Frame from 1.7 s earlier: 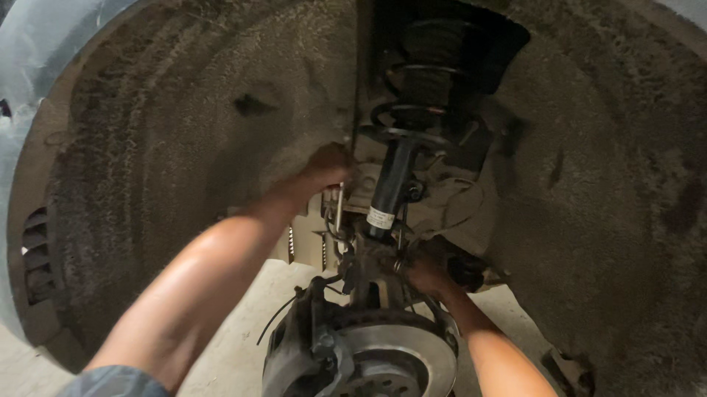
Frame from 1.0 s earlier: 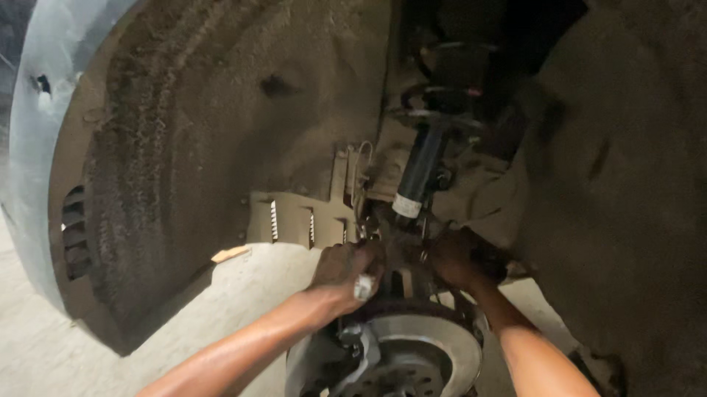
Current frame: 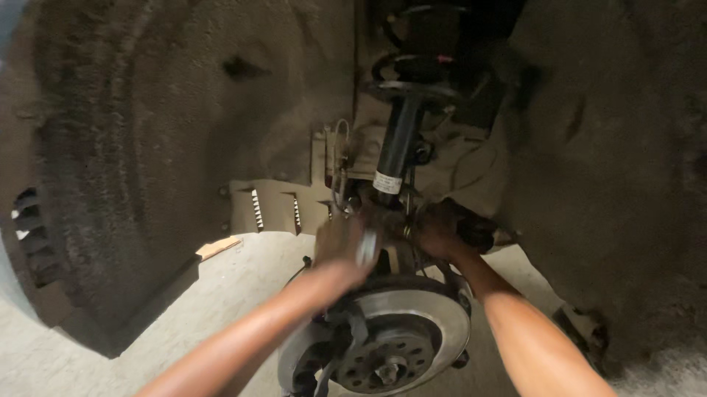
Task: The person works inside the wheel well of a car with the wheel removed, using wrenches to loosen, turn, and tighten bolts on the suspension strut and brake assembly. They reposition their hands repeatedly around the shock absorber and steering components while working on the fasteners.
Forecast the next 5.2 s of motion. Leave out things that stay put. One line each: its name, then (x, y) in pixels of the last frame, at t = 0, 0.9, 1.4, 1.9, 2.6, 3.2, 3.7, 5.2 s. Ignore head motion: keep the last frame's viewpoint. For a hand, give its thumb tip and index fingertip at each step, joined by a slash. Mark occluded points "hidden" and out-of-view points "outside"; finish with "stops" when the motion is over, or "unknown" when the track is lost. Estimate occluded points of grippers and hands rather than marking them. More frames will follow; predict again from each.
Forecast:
long silver offset ring wrench: (359, 234) (355, 221) (358, 166) (340, 164) (351, 247) (345, 144) (357, 147) (340, 151)
left hand: (376, 230)/(359, 214) (373, 219)/(353, 207) (385, 153)/(376, 148) (348, 166)/(342, 162) (370, 237)/(365, 229) (368, 129)/(348, 137) (380, 143)/(361, 148) (366, 135)/(349, 151)
right hand: (395, 229)/(414, 222) (400, 227)/(400, 220) (396, 228)/(401, 227) (395, 229)/(402, 229) (410, 229)/(416, 231) (403, 228)/(406, 226) (401, 228)/(404, 223) (398, 229)/(400, 224)

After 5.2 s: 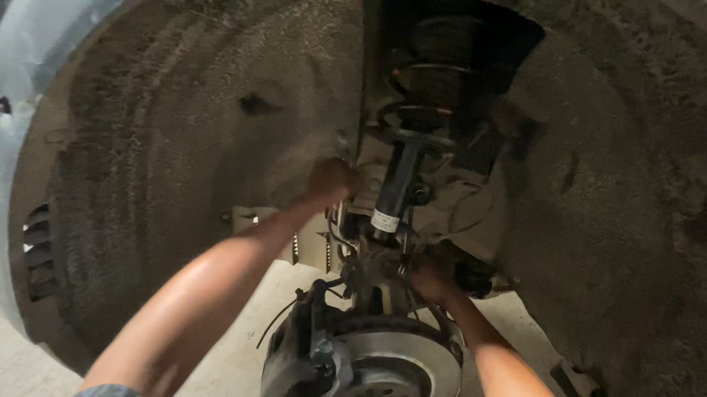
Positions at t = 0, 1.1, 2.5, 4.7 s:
long silver offset ring wrench: (341, 187) (360, 275) (362, 298) (334, 289)
left hand: (367, 175)/(349, 188) (373, 279)/(365, 268) (357, 322)/(347, 317) (361, 272)/(350, 259)
right hand: (393, 267)/(396, 263) (391, 272)/(392, 268) (412, 270)/(413, 271) (374, 243)/(373, 246)

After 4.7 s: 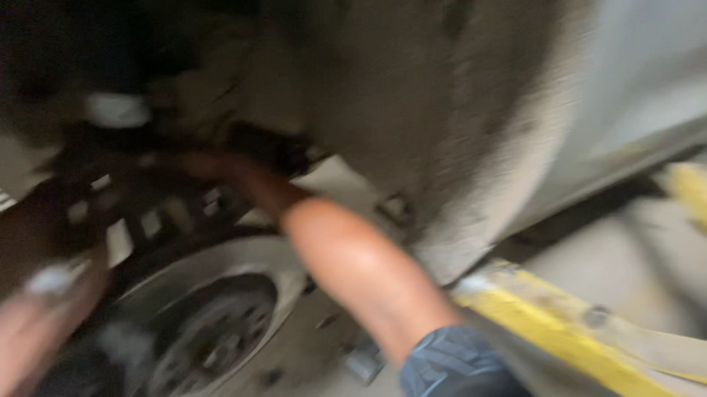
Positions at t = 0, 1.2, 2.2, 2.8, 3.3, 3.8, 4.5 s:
long silver offset ring wrench: (64, 248) (85, 218) outside (22, 56) (16, 29) (60, 206) (95, 215)
left hand: (101, 205)/(75, 194) (99, 225)/(57, 193) outside (79, 62)/(61, 67) outside (150, 228)/(143, 235) (78, 225)/(84, 171)
right hand: (116, 158)/(130, 164) (155, 162)/(155, 148) (122, 152)/(139, 146) (128, 162)/(143, 157) (122, 159)/(136, 149) (162, 159)/(169, 151) (131, 162)/(136, 164)

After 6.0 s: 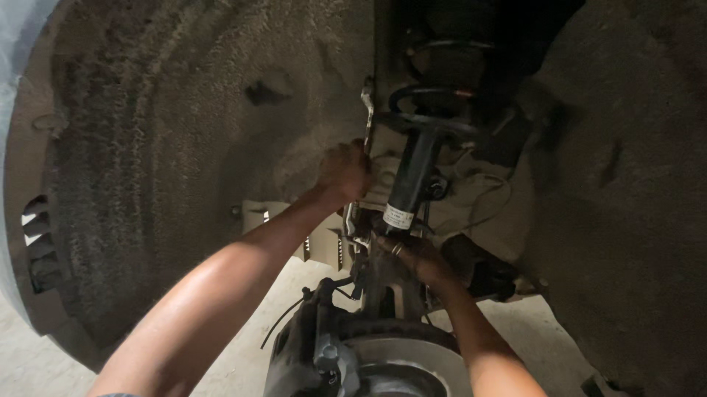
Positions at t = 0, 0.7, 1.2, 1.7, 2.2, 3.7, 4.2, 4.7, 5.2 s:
long silver offset ring wrench: (361, 168) (362, 174) (371, 193) (367, 246) (362, 257) (353, 275) (357, 172) (390, 220) (370, 187)
left hand: (370, 163)/(360, 152) (374, 164)/(358, 154) (384, 194)/(374, 181) (386, 249)/(370, 226) (349, 278)/(364, 234) (353, 296)/(360, 253) (369, 164)/(357, 150) (405, 229)/(393, 204) (408, 135)/(399, 139)

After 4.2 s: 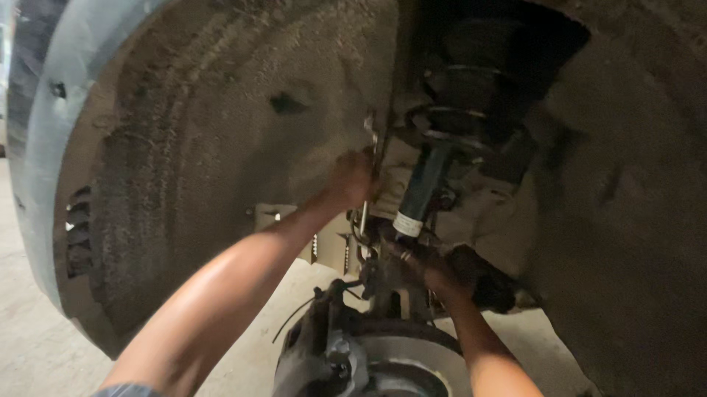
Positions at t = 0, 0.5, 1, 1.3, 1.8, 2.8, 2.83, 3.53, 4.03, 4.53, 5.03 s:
long silver offset ring wrench: (370, 183) (400, 232) (385, 199) (393, 217) (394, 270) (376, 179) (375, 182) (369, 269) (360, 183) (374, 183) (377, 224)
left hand: (382, 177)/(372, 162) (415, 241)/(404, 216) (424, 152)/(415, 155) (423, 178)/(427, 188) (444, 287)/(445, 283) (388, 110)/(396, 113) (388, 112)/(397, 113) (394, 309)/(386, 322) (353, 103)/(361, 117) (387, 104)/(391, 112) (389, 218)/(397, 217)
right hand: (393, 247)/(393, 245) (396, 247)/(398, 252) (392, 247)/(396, 246) (394, 248)/(398, 250) (399, 258)/(398, 260) (390, 248)/(389, 249) (391, 249)/(389, 250) (402, 255)/(397, 252) (394, 247)/(388, 246) (389, 250)/(390, 250) (398, 250)/(396, 246)

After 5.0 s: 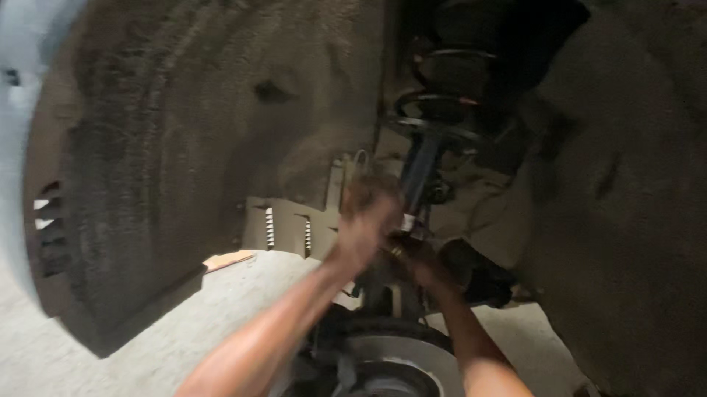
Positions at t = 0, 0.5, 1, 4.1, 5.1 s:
long silver offset ring wrench: (368, 218) (361, 276) (367, 270) hidden (375, 237)
left hand: (380, 212)/(389, 211) (374, 314)/(376, 281) (379, 299)/(369, 251) unknown
right hand: (392, 244)/(390, 240) (411, 248)/(423, 246) (397, 240)/(410, 238) (410, 248)/(412, 244) (414, 252)/(418, 245)

